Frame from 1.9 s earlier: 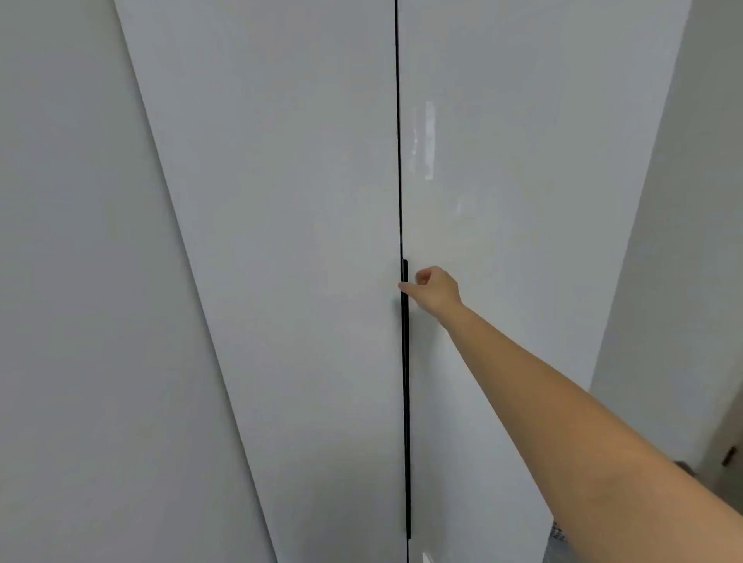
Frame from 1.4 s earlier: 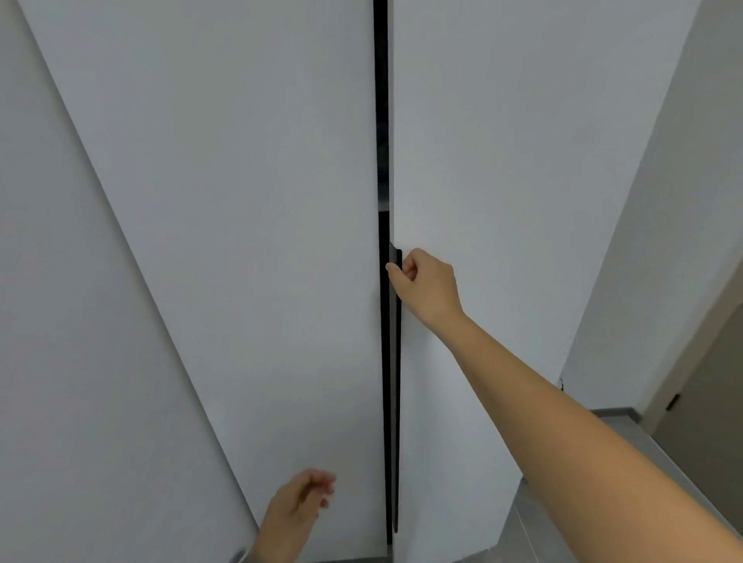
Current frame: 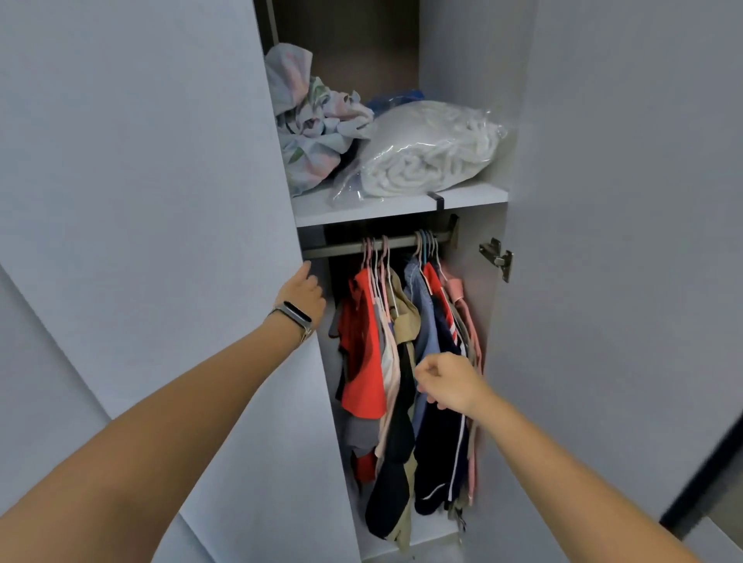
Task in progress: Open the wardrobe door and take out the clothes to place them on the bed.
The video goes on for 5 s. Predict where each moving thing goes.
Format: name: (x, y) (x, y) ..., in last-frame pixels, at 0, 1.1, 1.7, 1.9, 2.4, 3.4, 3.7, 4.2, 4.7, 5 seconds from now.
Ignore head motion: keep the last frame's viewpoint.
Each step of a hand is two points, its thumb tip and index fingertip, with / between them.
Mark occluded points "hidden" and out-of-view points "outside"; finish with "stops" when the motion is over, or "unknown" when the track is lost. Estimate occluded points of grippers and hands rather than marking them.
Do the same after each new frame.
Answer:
white wardrobe door with black handle: (163, 244) (99, 401) (99, 401) (99, 401) (99, 401) (99, 401) (99, 401) hidden hidden hidden
red shirt on hanger: (363, 342) (363, 342) (342, 331) (334, 328) (319, 329) (323, 345) (344, 337) (353, 302) (430, 347) (598, 526)
black shorts with yellow print on hanger: hidden (282, 332) (282, 332) (282, 332) (277, 357) (323, 373) (341, 374) (368, 379) (408, 407) (475, 515)
blue trousers on pink hanger: hidden (274, 442) (274, 442) (274, 442) (274, 442) (321, 387) (326, 390) (340, 414) stops
left hand: (314, 312)/(317, 299) (233, 479)/(225, 476) (302, 349)/(308, 341) (277, 330)/(269, 313) (271, 330)/(263, 318) (287, 328)/(291, 317) (288, 325)/(294, 313) (328, 305)/(334, 283) (425, 341)/(413, 337) (562, 467)/(544, 465)
right hand: (421, 373)/(418, 387) (309, 448)/(301, 435) (351, 301)/(363, 301) (356, 298)/(362, 293) (323, 300)/(326, 298) (303, 297)/(309, 295) (310, 292)/(316, 295) (364, 321)/(363, 319) (451, 387)/(442, 365) outside/(652, 527)

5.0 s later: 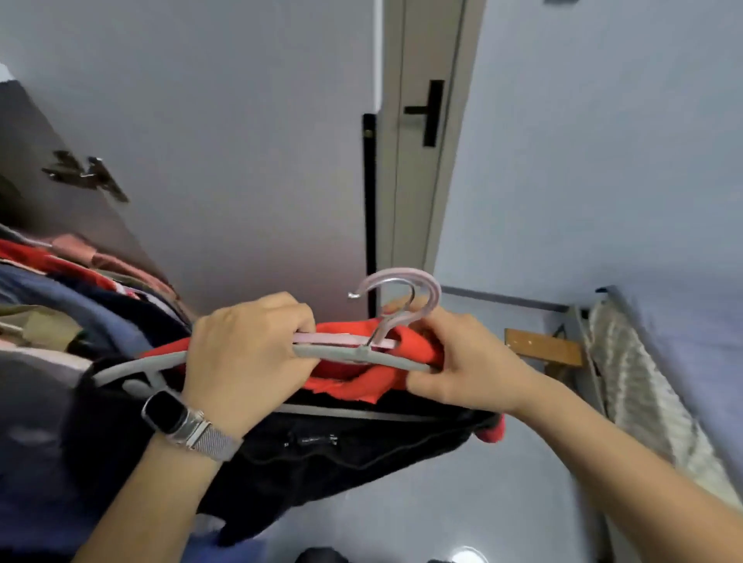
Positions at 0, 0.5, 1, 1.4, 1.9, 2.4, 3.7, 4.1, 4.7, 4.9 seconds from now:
red shirt on hanger: (360, 366) outside outside outside outside outside outside stops
black shorts with yellow print on hanger: (279, 453) (637, 441) outside outside outside outside outside stops
left hand: (309, 337)/(296, 349) outside outside outside outside outside outside outside/(739, 268) (238, 480)/(205, 453) (82, 518)/(81, 506)
right hand: (406, 375)/(380, 318) outside outside unknown

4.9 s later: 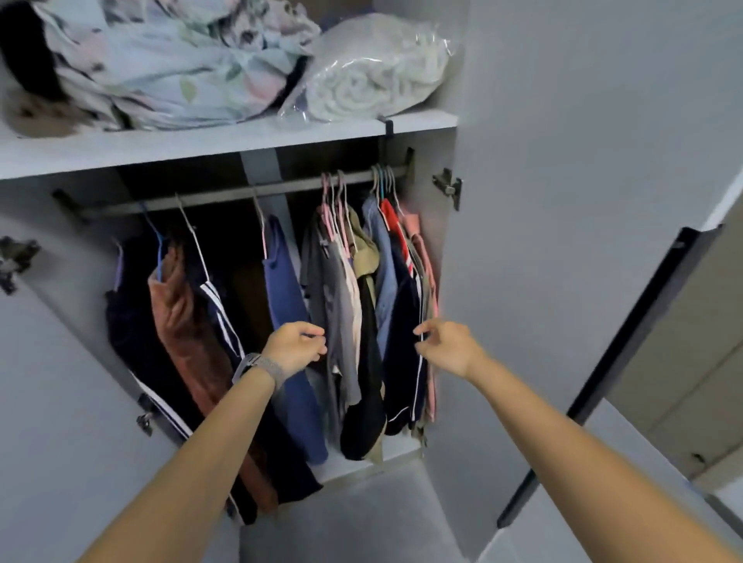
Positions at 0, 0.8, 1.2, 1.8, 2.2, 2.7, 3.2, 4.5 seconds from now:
blue trousers on pink hanger: (293, 348) (284, 324) (288, 314) (290, 300) (332, 364) outside hidden hidden
gray shirt on pink hanger: (331, 308) (320, 297) (299, 303) (315, 286) (373, 352) (438, 397) hidden hidden
left hand: (321, 339)/(323, 336) (271, 266)/(257, 259) (276, 263)/(281, 254) (246, 244)/(253, 238) (327, 272)/(345, 287) (542, 517)/(586, 538) unknown
right hand: (420, 347)/(415, 336) (316, 244)/(320, 239) (273, 235)/(273, 243) (279, 222)/(277, 235) (334, 289)/(332, 308) outside unknown

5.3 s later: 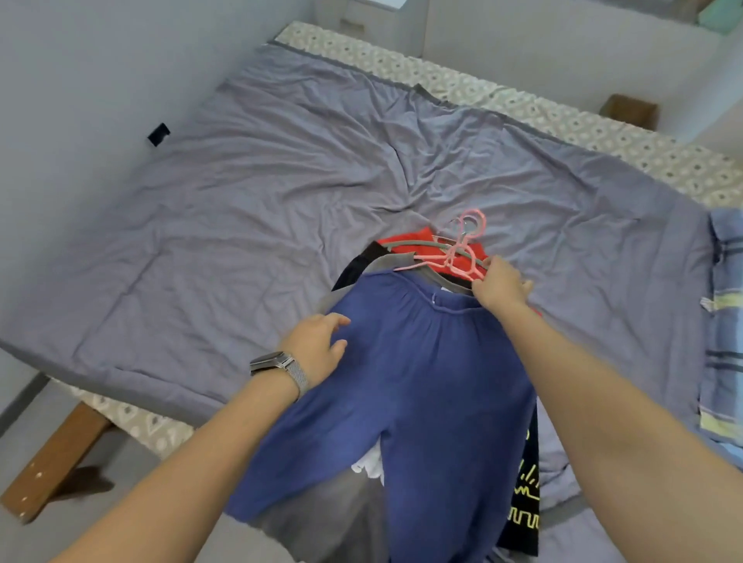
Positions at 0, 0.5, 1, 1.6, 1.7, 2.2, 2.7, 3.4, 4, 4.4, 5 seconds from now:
blue trousers on pink hanger: (412, 400) (278, 403) stops
gray shirt on pink hanger: (337, 517) (293, 551) hidden hidden hidden hidden hidden hidden hidden hidden hidden
left hand: (341, 338)/(345, 316) (223, 392)/(222, 350) outside unknown
right hand: (480, 285)/(484, 272) (297, 343)/(304, 317) outside unknown

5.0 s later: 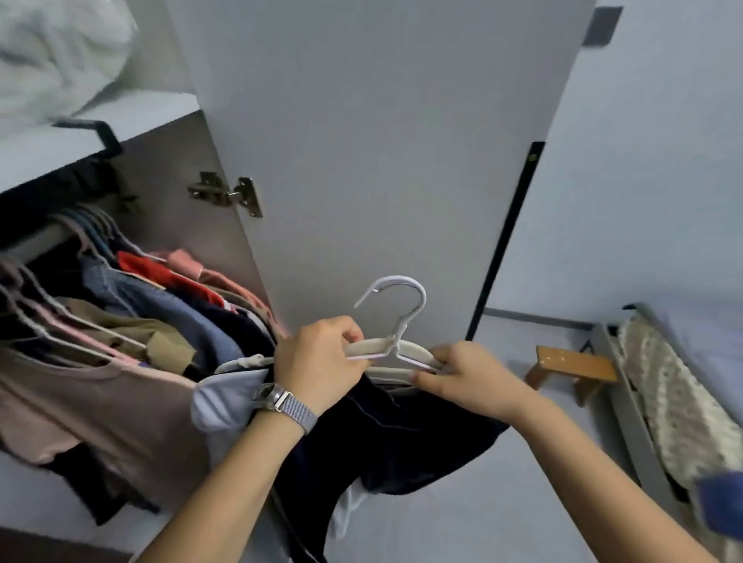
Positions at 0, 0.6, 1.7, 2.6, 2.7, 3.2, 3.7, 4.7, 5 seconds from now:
navy white-striped trousers on hanger: (371, 441) (736, 513) outside outside outside stops
white shirt on hanger: (238, 400) (591, 371) outside outside outside stops
pale pink shirt on white hanger: (104, 424) (104, 424) (104, 424) (104, 424) (104, 424) (104, 424) (104, 424) (171, 426) (189, 425)
left hand: (378, 346)/(354, 355) outside outside outside outside outside (598, 540)/(529, 495) outside outside
right hand: (409, 374)/(439, 382) outside outside outside outside outside (653, 441)/(606, 392) (140, 391)/(114, 356) (101, 403)/(94, 340)

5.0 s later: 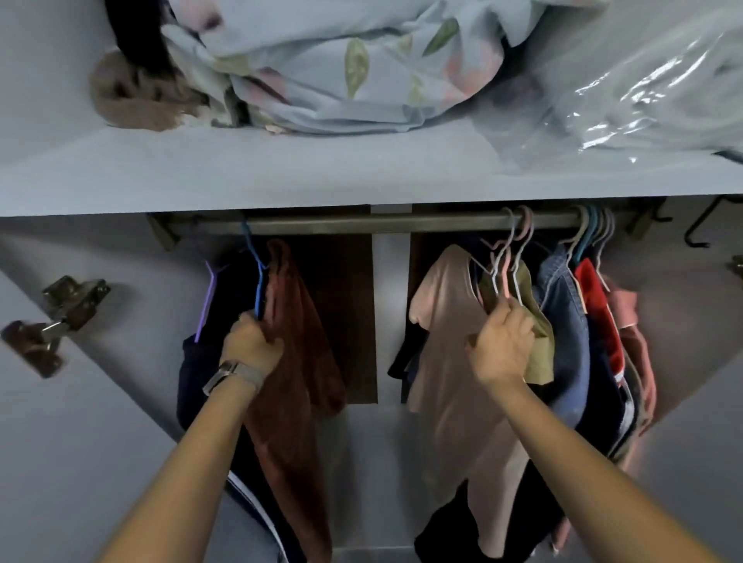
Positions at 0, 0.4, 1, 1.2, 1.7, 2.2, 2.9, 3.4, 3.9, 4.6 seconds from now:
rust brown trousers on blue hanger: (290, 395) (312, 391) (336, 381) (335, 384) (357, 406) outside hidden hidden hidden hidden
pale pink shirt on white hanger: (464, 389) (421, 379) (346, 412) (343, 410) (377, 398) outside hidden hidden hidden hidden
left hand: (277, 336)/(256, 317) (316, 331)/(322, 326) (320, 316)/(329, 305) (301, 309)/(311, 304) (374, 299)/(385, 317) (553, 433)/(584, 434) unknown
right hand: (472, 341)/(508, 302) (424, 291)/(430, 308) (328, 299)/(326, 301) (325, 291)/(325, 300) (371, 300)/(365, 331) (559, 451)/(544, 474) unknown

